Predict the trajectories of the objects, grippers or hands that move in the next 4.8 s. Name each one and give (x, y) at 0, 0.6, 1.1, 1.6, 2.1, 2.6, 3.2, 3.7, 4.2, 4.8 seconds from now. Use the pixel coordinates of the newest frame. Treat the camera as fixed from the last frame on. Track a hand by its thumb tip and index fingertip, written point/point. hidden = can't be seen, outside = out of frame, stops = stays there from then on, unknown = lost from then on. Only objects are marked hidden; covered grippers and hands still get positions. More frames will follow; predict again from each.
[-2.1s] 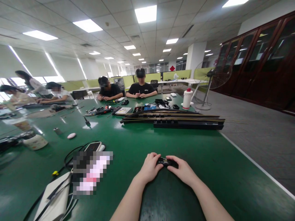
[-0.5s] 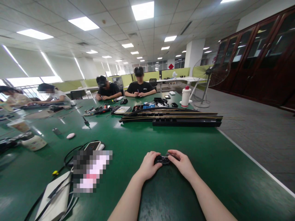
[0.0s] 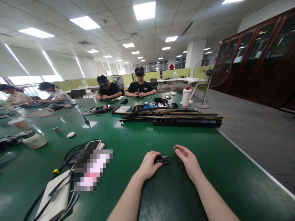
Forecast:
tiny silver metal component: (174, 147) (178, 146) (176, 147) (166, 154) (164, 160) stops
right hand: (176, 149)/(175, 146) (181, 148)/(180, 144) (178, 149)/(177, 145) (167, 156)/(166, 152) (165, 163)/(162, 159) (165, 162)/(162, 159) (166, 161)/(162, 159) (166, 162)/(162, 159) (166, 163)/(162, 160) (168, 165)/(164, 155)

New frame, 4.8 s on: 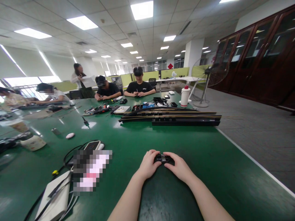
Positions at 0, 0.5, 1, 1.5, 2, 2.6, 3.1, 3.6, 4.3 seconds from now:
tiny silver metal component: (164, 160) (163, 158) (163, 159) (164, 161) (165, 160) (169, 149) (177, 145) (179, 145) (171, 147)
right hand: (167, 164)/(163, 154) (168, 161)/(164, 153) (166, 162)/(163, 155) (165, 163)/(162, 159) (165, 162)/(163, 158) (170, 152)/(170, 148) (178, 147)/(178, 143) (180, 146)/(180, 143) (173, 149)/(172, 146)

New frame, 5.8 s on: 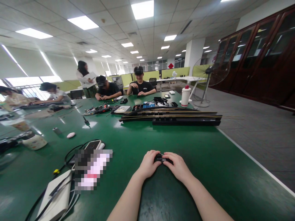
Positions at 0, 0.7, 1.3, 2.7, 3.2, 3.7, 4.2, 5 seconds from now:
tiny silver metal component: (164, 160) (164, 158) (163, 157) (164, 161) (164, 161) (164, 158) (167, 152) (175, 146)
right hand: (164, 162)/(162, 158) (167, 163)/(164, 154) (167, 162)/(163, 155) (165, 163)/(163, 158) (165, 163)/(163, 159) (165, 161)/(163, 157) (168, 154)/(167, 150) (176, 146)/(177, 143)

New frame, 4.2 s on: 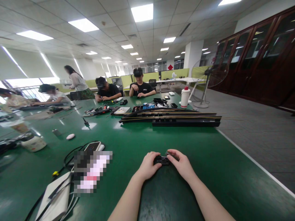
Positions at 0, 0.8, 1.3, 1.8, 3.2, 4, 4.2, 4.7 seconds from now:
tiny silver metal component: (167, 153) (175, 147) (177, 145) (176, 146) (164, 161) stops
right hand: (168, 156)/(167, 151) (176, 148)/(176, 144) (179, 147)/(179, 144) (178, 147)/(177, 145) (165, 163)/(162, 160) (165, 164)/(162, 160) (165, 165)/(163, 160) (168, 165)/(163, 156)

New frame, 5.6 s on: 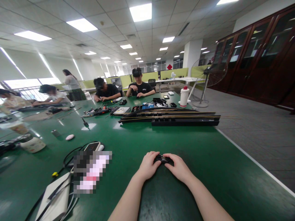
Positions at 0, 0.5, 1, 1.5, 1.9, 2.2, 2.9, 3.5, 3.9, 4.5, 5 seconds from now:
tiny silver metal component: (163, 158) (163, 158) (163, 158) (164, 160) (164, 161) (164, 161) (164, 159) (167, 152) (172, 147) (177, 145) (174, 146)
right hand: (167, 164)/(163, 156) (166, 164)/(163, 156) (166, 163)/(163, 155) (165, 163)/(162, 156) (164, 164)/(162, 158) (165, 164)/(162, 159) (165, 163)/(163, 159) (168, 155)/(167, 151) (173, 149)/(173, 146) (178, 147)/(178, 144) (176, 148)/(176, 144)

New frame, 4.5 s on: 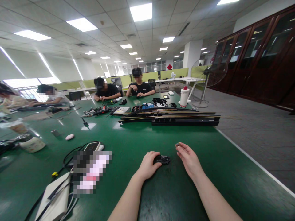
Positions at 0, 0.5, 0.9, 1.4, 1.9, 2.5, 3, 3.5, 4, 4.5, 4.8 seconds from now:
tiny silver metal component: (177, 145) (175, 146) (169, 149) (164, 159) (164, 160) (164, 161) (164, 161) (164, 159) stops
right hand: (178, 146)/(178, 144) (176, 147)/(176, 144) (171, 151)/(170, 148) (165, 161)/(162, 157) (165, 163)/(162, 159) (166, 163)/(162, 159) (165, 163)/(162, 158) (165, 161)/(162, 157) (167, 157)/(163, 154) stops

